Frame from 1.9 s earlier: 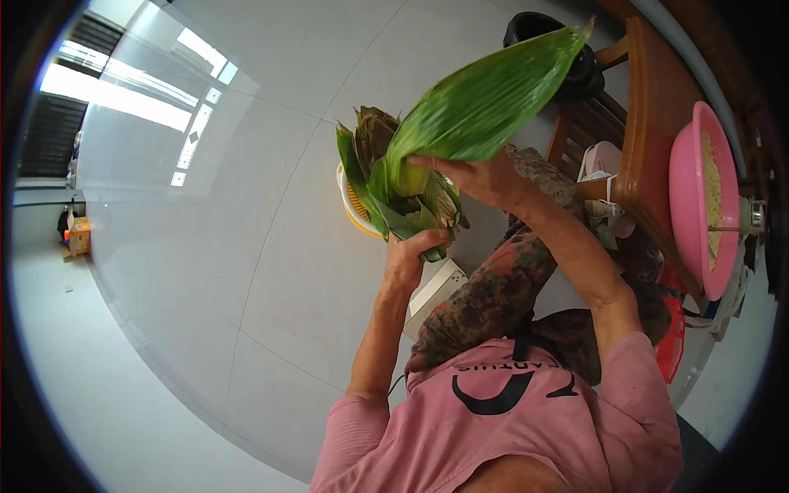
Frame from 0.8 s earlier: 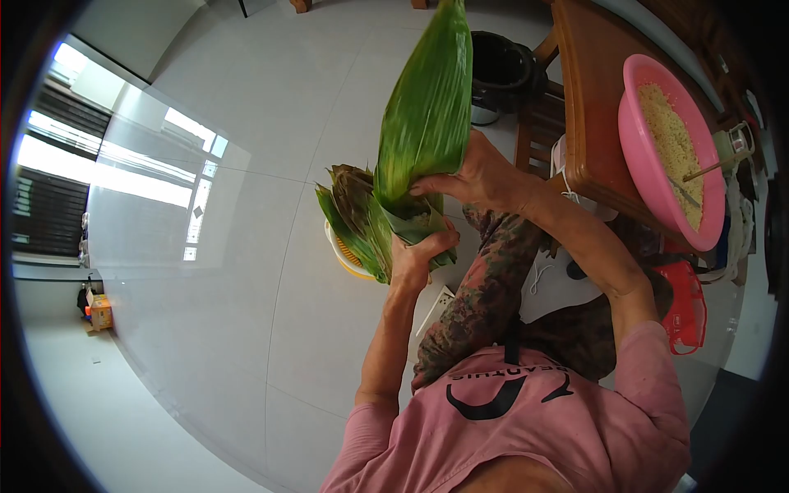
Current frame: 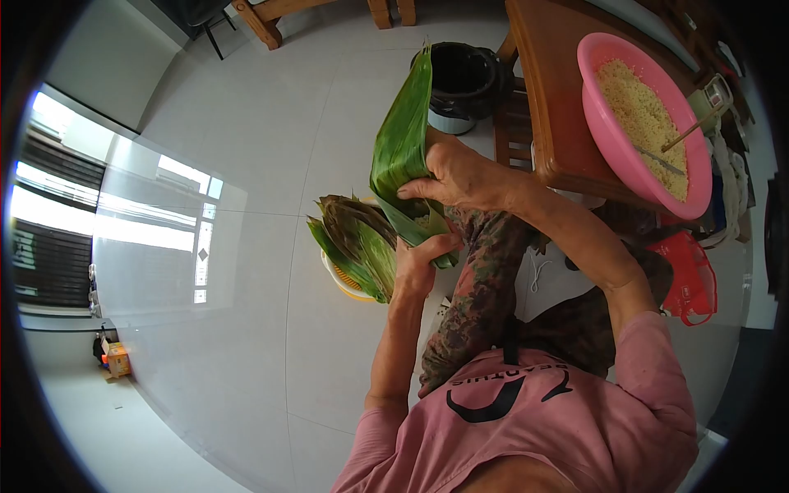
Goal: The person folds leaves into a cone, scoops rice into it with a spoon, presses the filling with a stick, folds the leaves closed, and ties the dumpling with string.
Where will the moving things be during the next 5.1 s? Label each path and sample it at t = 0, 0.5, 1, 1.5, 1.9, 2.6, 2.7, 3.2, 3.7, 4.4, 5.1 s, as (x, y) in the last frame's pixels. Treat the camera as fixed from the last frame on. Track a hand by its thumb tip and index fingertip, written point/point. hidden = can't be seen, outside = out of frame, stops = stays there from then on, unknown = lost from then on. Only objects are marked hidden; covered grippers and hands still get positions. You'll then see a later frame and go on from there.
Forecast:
folded leaf cone dumpling: (422, 227) (437, 220) (469, 211) (479, 215) (422, 249) (338, 319) stops
broad green bamboo leaf: (403, 136) (422, 127) (459, 129) (465, 108) (391, 176) (373, 227) (379, 243) (379, 261) (375, 241) stops
pile of bamboo leaves: (355, 244) (355, 244) (355, 244) (355, 244) (355, 244) (355, 244) (355, 244) (355, 244) (362, 242) (367, 238) (372, 253)
left hand: (449, 237)/(451, 225) (463, 229)/(462, 218) (497, 225)/(498, 216) (499, 221)/(502, 212) (441, 256)/(443, 252) (362, 322)/(363, 319) stops
right hand: (404, 196)/(404, 173) (427, 189)/(428, 170) (466, 217)/(437, 184) (466, 215)/(444, 187) (402, 197)/(412, 207) (376, 232)/(374, 223) (385, 246)/(385, 237) (364, 244)/(356, 234) (346, 262)/(347, 256) (341, 263)/(345, 263) (665, 126)/(672, 130)

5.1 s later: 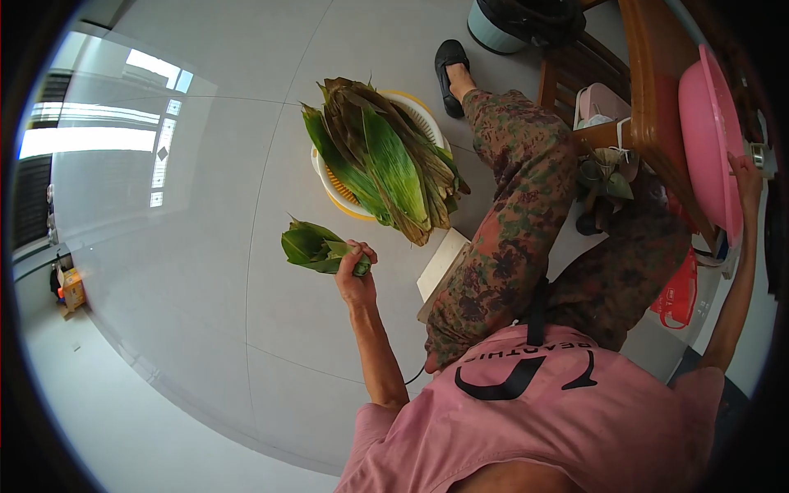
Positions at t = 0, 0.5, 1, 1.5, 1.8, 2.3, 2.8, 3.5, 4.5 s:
right hand: (735, 154)/(737, 160) (522, 147)/(503, 116) (365, 203)/(361, 199) (369, 207)/(379, 185) (377, 210)/(380, 198) (376, 170)/(383, 165) (380, 208)/(377, 200) (395, 168)/(376, 163) (388, 188)/(388, 181)

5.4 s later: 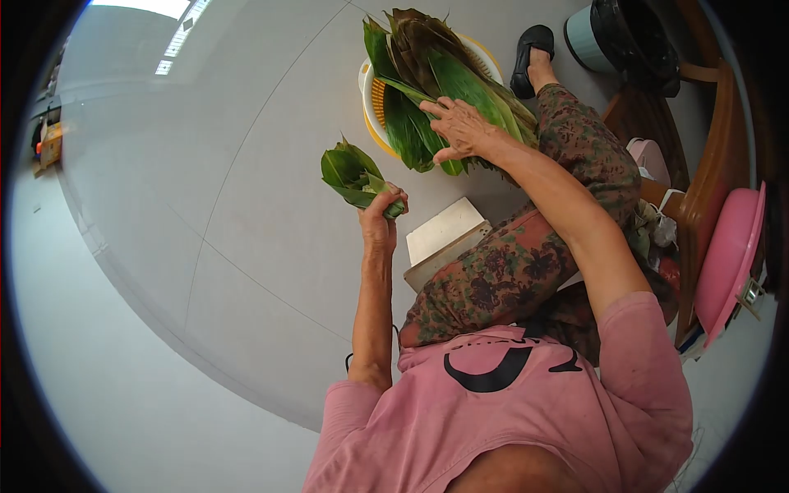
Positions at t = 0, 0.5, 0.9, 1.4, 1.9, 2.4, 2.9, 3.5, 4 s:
folded leaf cone dumpling: (357, 177) (355, 179) (356, 175) (367, 153) (367, 121) (383, 101) (427, 100) (404, 107) (404, 108)
slender green bamboo leaf: hidden hidden hidden hidden hidden hidden hidden (441, 118) (449, 99)
pile of bamboo leaves: (439, 94) (441, 93) (439, 102) (411, 108) (401, 102) (399, 104) stops
left hand: (392, 191)/(391, 188) (389, 192)/(391, 190) (389, 187)/(391, 188) (403, 169)/(403, 166) (398, 139)/(402, 138) (410, 123)/(416, 120) (447, 129)/(454, 128) (428, 127)/(431, 129) (429, 130)/(433, 130)
right hand: (440, 156)/(445, 131) (437, 145)/(424, 131) (498, 102)/(510, 92) (455, 125)/(462, 109) (424, 130)/(440, 121) (437, 129)/(435, 119) (434, 127)/(419, 120) (469, 124)/(469, 116) (432, 124)/(454, 128)

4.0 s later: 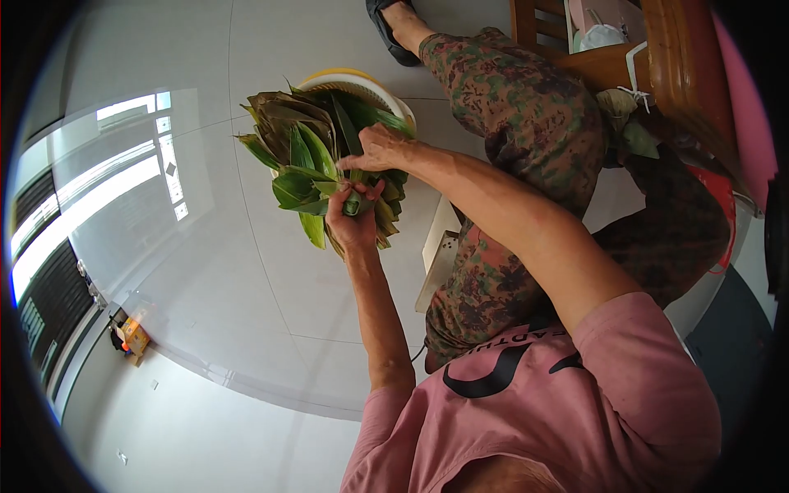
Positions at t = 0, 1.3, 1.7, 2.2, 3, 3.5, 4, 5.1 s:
folded leaf cone dumpling: (308, 191) (308, 200) (303, 199) (546, 207) (708, 260) (735, 266) (744, 257) (725, 324)
slender green bamboo leaf: (349, 129) (372, 67) (409, 91) hidden hidden hidden hidden (690, 372)
left hand: (343, 189)/(348, 184) (355, 208)/(369, 188) (388, 231)/(397, 203) (589, 279)/(590, 243) (699, 308)/(701, 273) (728, 298)/(732, 265) (739, 283)/(740, 252) (748, 293)/(745, 253)
right hand: (351, 167)/(375, 149) (433, 139)/(417, 115) (478, 169)/(466, 135) unknown

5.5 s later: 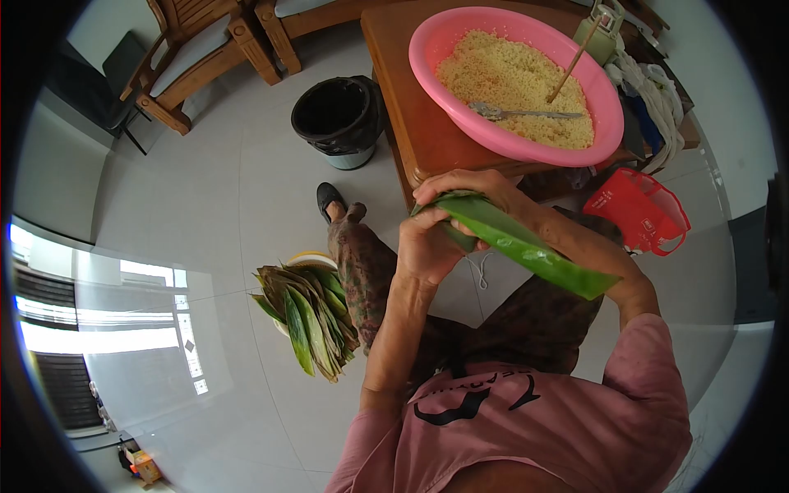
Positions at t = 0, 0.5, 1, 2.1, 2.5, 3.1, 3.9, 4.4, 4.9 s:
folded leaf cone dumpling: (450, 219) (448, 220) (442, 234) (450, 226) (449, 225) (469, 240) (460, 271) (469, 295) (439, 288)
slender green bamboo leaf: (524, 244) (525, 254) (508, 280) (466, 294) (446, 294) (477, 286) (416, 268) (431, 310) (402, 297)
left hand: (443, 202)/(464, 190) (430, 204)/(456, 193) (406, 225)/(436, 194) (456, 215)/(469, 203) (459, 227)/(463, 201) (456, 259)/(478, 225) (448, 248)/(474, 245) (490, 312)/(486, 285) (452, 291)/(447, 271)
right hand: (455, 238)/(430, 201) (454, 248)/(425, 206) (447, 236)/(419, 215) (477, 244)/(478, 243) (474, 252)/(473, 247) (476, 260)/(470, 213) (471, 270)/(464, 257) (480, 300)/(488, 292) (471, 260)/(473, 253)

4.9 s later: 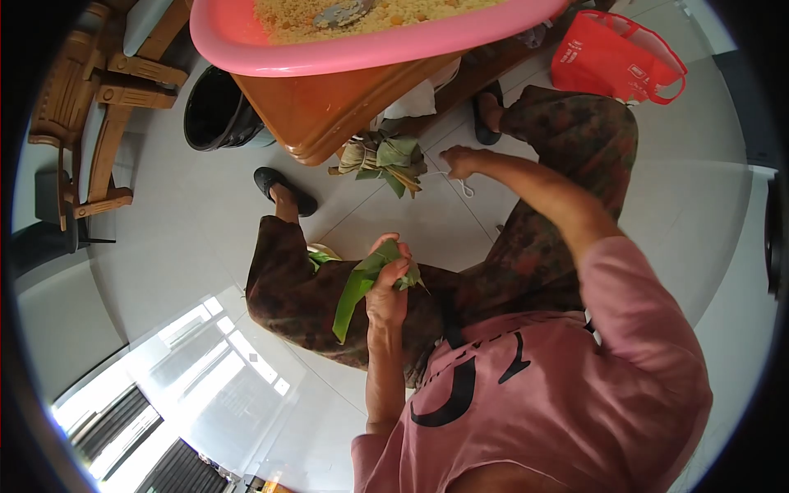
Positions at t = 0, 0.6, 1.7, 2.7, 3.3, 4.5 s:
folded leaf cone dumpling: (392, 264) (395, 237) (409, 226) (398, 244) (402, 248) (421, 237)
slender green bamboo leaf: (351, 296) (354, 232) (371, 237) (362, 259) (375, 253) (432, 265)
white string: (456, 180) (424, 213) (409, 205) (399, 228) (401, 229) (418, 217)
left hand: (406, 265)/(397, 233) (394, 216)/(400, 215) (394, 210)/(414, 209) (389, 229)/(401, 223) (408, 235)/(405, 230) (436, 237)/(423, 225)
right hand: (439, 180)/(440, 170) (433, 229)/(432, 226) (419, 205)/(421, 206) (401, 221)/(398, 218) (399, 228)/(388, 230) (417, 210)/(410, 204)

